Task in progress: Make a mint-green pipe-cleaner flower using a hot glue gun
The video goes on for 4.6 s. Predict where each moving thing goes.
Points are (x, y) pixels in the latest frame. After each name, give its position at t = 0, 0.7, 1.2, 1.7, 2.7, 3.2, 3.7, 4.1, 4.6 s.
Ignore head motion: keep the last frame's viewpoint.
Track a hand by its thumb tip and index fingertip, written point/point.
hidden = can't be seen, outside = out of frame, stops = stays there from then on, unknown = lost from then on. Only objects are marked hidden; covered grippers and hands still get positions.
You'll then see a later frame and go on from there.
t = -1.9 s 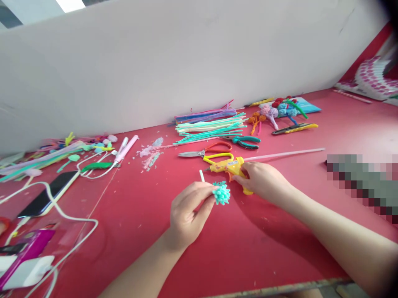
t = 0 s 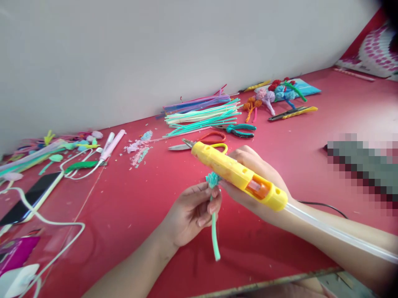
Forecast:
yellow hot glue gun: (239, 175) (244, 181) (245, 170) (244, 172) (234, 153) (239, 150) (237, 154) (235, 154) (236, 169)
mint-green pipe-cleaner flower with stem: (213, 185) (212, 184) (210, 190) (209, 190) (207, 180) (199, 175) (198, 175) (204, 177) (190, 169)
left hand: (214, 190)/(215, 198) (212, 191)/(216, 193) (203, 197)/(210, 188) (203, 197)/(209, 188) (207, 185)/(211, 193) (202, 180)/(205, 184) (202, 182)/(196, 190) (206, 182)/(207, 189) (193, 175)/(193, 178)
right hand: (221, 182)/(229, 179) (224, 184)/(232, 184) (220, 188)/(226, 183) (219, 189)/(227, 186) (218, 179)/(217, 170) (222, 165)/(222, 165) (221, 167)/(223, 169) (219, 173)/(219, 168) (223, 183)/(221, 183)

